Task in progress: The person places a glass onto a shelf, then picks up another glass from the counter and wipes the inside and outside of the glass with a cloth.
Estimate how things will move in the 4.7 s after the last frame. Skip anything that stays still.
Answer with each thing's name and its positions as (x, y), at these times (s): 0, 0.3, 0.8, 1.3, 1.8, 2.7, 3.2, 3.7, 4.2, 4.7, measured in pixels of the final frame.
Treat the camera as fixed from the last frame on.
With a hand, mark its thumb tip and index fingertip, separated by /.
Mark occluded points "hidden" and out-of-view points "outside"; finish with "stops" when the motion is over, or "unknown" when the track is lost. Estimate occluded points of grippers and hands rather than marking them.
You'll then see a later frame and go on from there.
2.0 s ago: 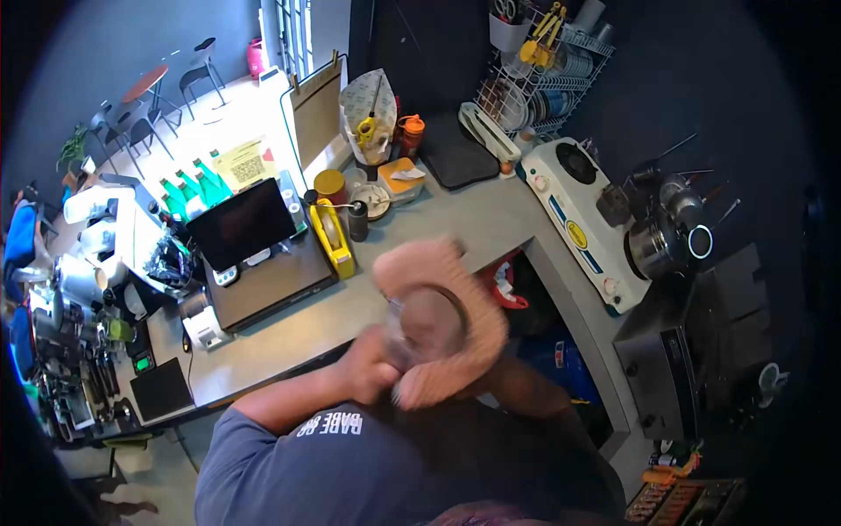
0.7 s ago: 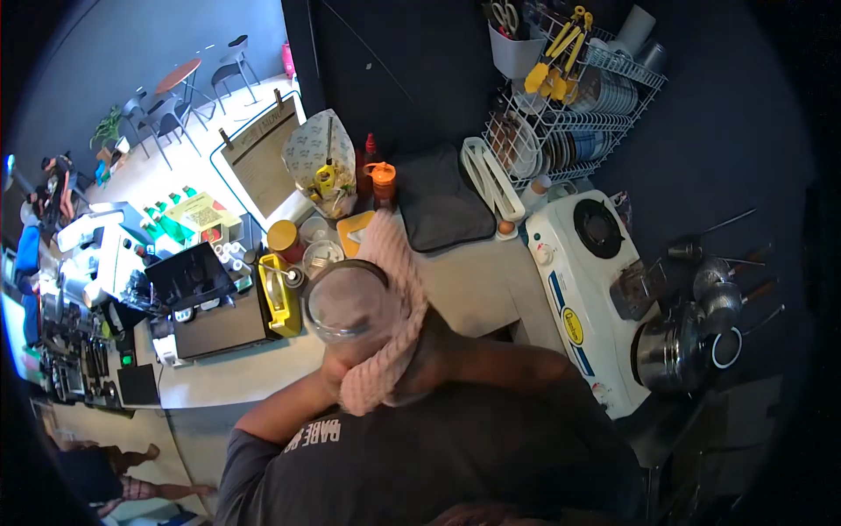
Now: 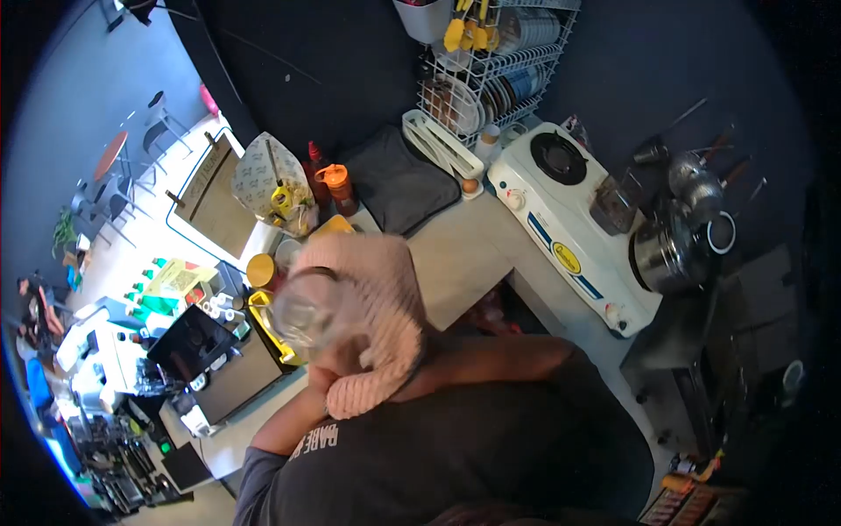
clear curved drinking glass: (319, 320) (387, 353) (406, 423) (431, 449) (377, 405) (427, 379) (523, 373) (481, 346) (381, 399) (345, 404)
pink waffle cloth: (381, 316) (419, 321) (429, 436) (458, 422) (435, 449) (474, 424) (571, 382) (528, 346) (425, 408) (402, 424)
left hand: (343, 361)/(378, 324) (343, 400)/(395, 377) (369, 468)/(424, 439) (415, 487)/(413, 469) (392, 450)/(398, 438) (450, 445)/(469, 402) (521, 420)/(536, 391) (496, 401)/(493, 364) (323, 462)/(358, 330) (308, 378)/(323, 364)
right hand: (360, 396)/(328, 335) (373, 415)/(350, 347) (391, 460)/(391, 404) (456, 441)/(452, 405) (388, 465)/(382, 434) (440, 455)/(433, 428) (525, 386)/(528, 357) (493, 394)/(478, 360) (399, 444)/(383, 420) (391, 439)/(368, 397)

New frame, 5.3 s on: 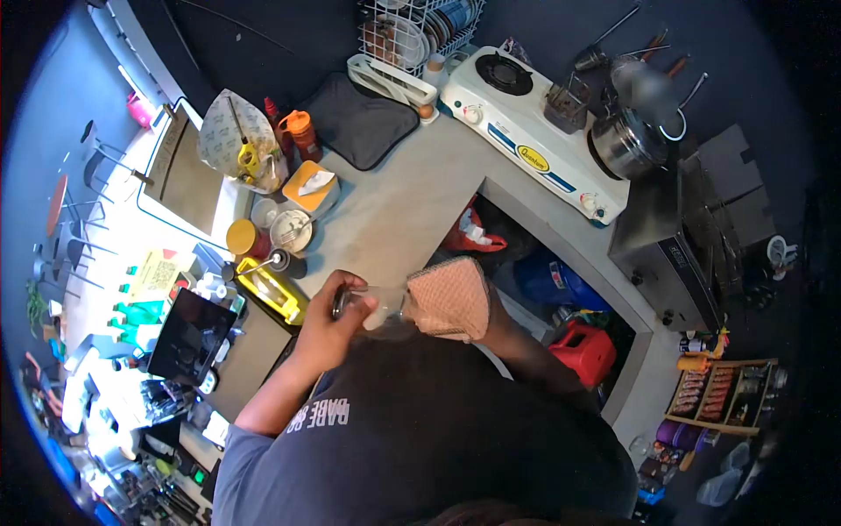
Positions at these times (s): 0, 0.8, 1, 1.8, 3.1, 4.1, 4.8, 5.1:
clear curved drinking glass: (388, 313) (408, 361) (408, 365) (430, 257) (436, 163) (352, 323) (389, 323) (326, 358)
pink waffle cloth: (449, 300) (466, 326) (467, 342) (475, 234) (439, 141) (382, 294) (407, 368) (357, 408)
left hand: (380, 306)/(362, 290) (409, 389)/(385, 349) (391, 396)/(398, 341) (432, 285)/(400, 241) (444, 222)/(414, 179) (341, 383)/(346, 348) (395, 387)/(405, 354) (373, 401)/(375, 369)
right hand: (411, 308)/(423, 294) (426, 355)/(432, 344) (434, 369)/(430, 350) (465, 268)/(444, 251) (439, 212)/(396, 196) (386, 364)/(338, 305) (394, 368)/(366, 326) (348, 440)/(296, 390)

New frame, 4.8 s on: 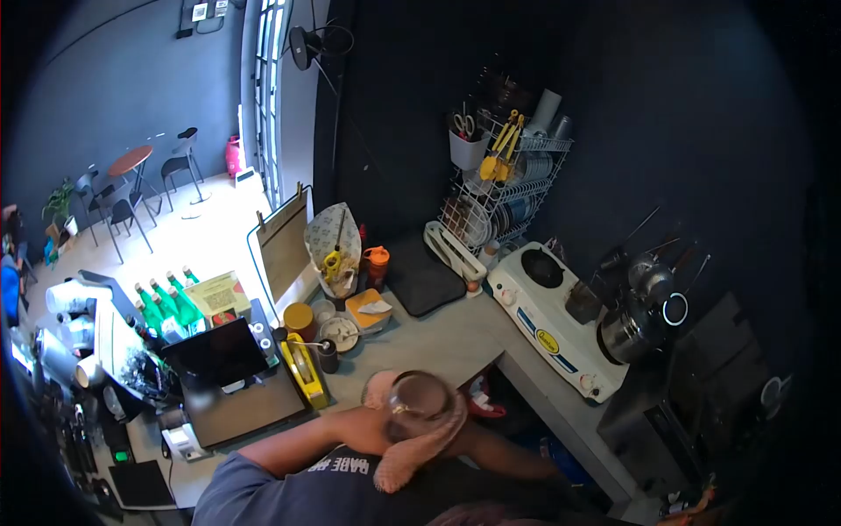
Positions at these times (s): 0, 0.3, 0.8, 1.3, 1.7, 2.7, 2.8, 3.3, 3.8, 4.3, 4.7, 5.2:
clear curved drinking glass: (417, 405) (351, 419) (339, 424) (380, 441) (396, 439) hidden hidden hidden hidden (404, 380) (500, 384) (574, 382)
pink waffle cloth: (420, 437) (383, 440) (360, 446) (410, 432) (406, 401) (390, 431) (387, 415) (411, 420) (418, 423) (440, 395) (529, 400) (593, 390)
left hand: (402, 452)/(419, 431) (372, 466)/(386, 442) (363, 469)/(365, 432) (400, 457)/(412, 432) (411, 455)/(427, 421) (398, 448)/(407, 417) (402, 437)/(410, 410) (403, 445)/(411, 419) (408, 461)/(418, 433) (446, 445)/(460, 410) (505, 445)/(524, 409) (562, 433)/(574, 405)
right hand: (409, 436)/(405, 397) (361, 465)/(343, 412) (342, 482)/(290, 412) (399, 468)/(375, 409) (413, 446)/(391, 373) (403, 448)/(391, 385) (392, 434)/(402, 368) (436, 427)/(419, 378) (437, 426)/(423, 385) (435, 445)/(443, 375) (507, 442)/(522, 375) (593, 419)/(581, 388)

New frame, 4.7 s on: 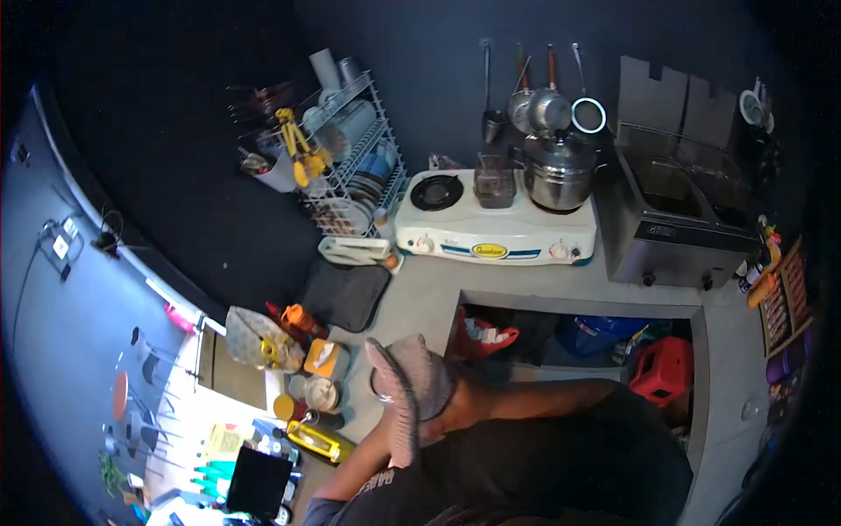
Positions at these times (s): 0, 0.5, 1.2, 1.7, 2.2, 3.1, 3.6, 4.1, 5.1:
clear curved drinking glass: (384, 385) (494, 306) (449, 333) (421, 349) (428, 328) (422, 314) (393, 307) (407, 316) (449, 343)
pink waffle cloth: (413, 388) (520, 298) (453, 318) (455, 330) (455, 323) (459, 318) (468, 290) (444, 325) (470, 331)
left hand: (454, 424)/(451, 376) (522, 364)/(525, 316) (451, 349)/(457, 309) (400, 364)/(419, 345) (418, 349)/(417, 313) (425, 336)/(403, 315) (353, 306)/(355, 300) (378, 307)/(379, 307) (438, 369)/(460, 348)
right hand: (414, 443)/(387, 369) (537, 334)/(508, 304) (492, 336)/(483, 329) (458, 340)/(460, 333) (451, 333)/(449, 320) (448, 308)/(446, 317) (468, 281)/(463, 283) (439, 342)/(424, 320) (466, 349)/(461, 331)

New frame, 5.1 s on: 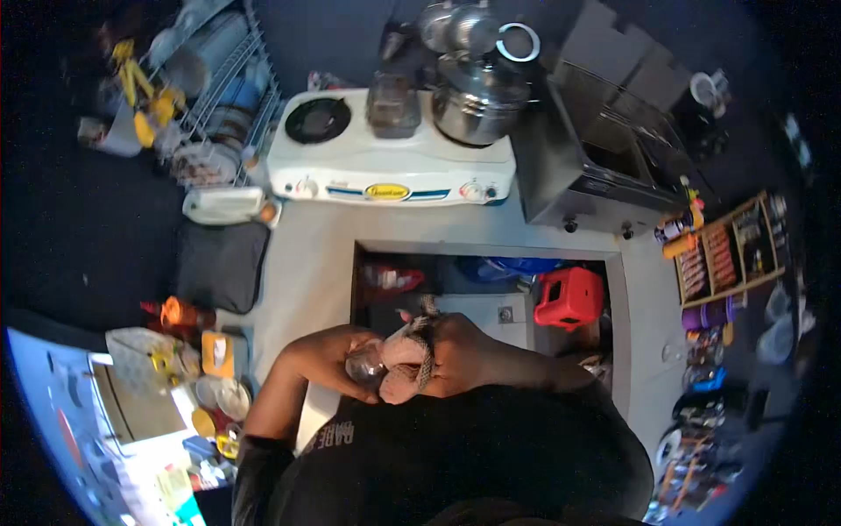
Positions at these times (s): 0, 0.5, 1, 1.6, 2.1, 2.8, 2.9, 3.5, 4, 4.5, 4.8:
clear curved drinking glass: (374, 362) (534, 314) (611, 310) (635, 306) (635, 302) (599, 334) (596, 335) (528, 379) (492, 422) (472, 452) (466, 477)
pink waffle cloth: (406, 358) (577, 309) (643, 306) (654, 325) (657, 311) (617, 335) (612, 342) (584, 438) (528, 478) (499, 456) (485, 472)
left hand: (370, 400)/(390, 364) (533, 365)/(548, 313) (619, 323)/(610, 302) (635, 339)/(628, 316) (633, 317)/(629, 304) (605, 339)/(602, 323) (595, 345)/(594, 328) (503, 420)/(516, 394) (455, 461)/(477, 432) (457, 471)/(452, 460) (450, 497)/(437, 480)
right hand: (406, 383)/(395, 359) (580, 317)/(551, 293) (640, 332)/(638, 297) (655, 343)/(652, 329) (648, 333)/(644, 305) (629, 359)/(613, 332) (611, 354)/(599, 329) (578, 462)/(544, 434) (513, 502)/(510, 462) (491, 481)/(488, 457) (473, 490)/(473, 468)

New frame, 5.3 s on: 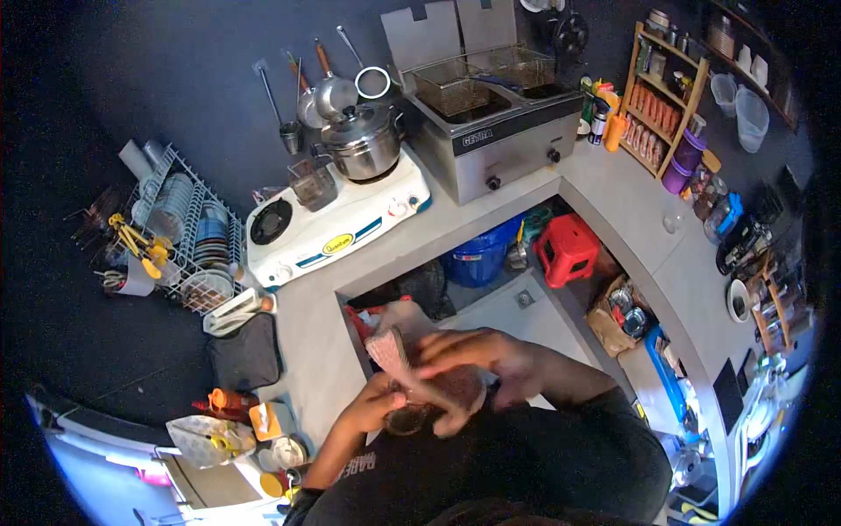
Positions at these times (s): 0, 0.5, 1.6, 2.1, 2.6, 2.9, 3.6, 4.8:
clear curved drinking glass: (414, 405) (451, 380) (547, 316) (552, 341) (558, 334) (541, 358) (531, 408) outside
pink waffle cloth: (420, 368) (467, 349) (550, 275) (541, 313) (551, 330) (570, 355) (582, 369) hidden
left hand: (405, 398)/(428, 378) (460, 386)/(444, 371) (562, 342)/(549, 318) (571, 375)/(539, 343) (574, 379)/(538, 358) (592, 367)/(544, 314) (535, 437)/(542, 418) outside
right hand: (479, 407)/(434, 370) (464, 364)/(482, 361) (584, 323)/(535, 286) (590, 358)/(526, 349) (600, 352)/(548, 355) (600, 381)/(568, 380) (576, 410)/(592, 351) unknown

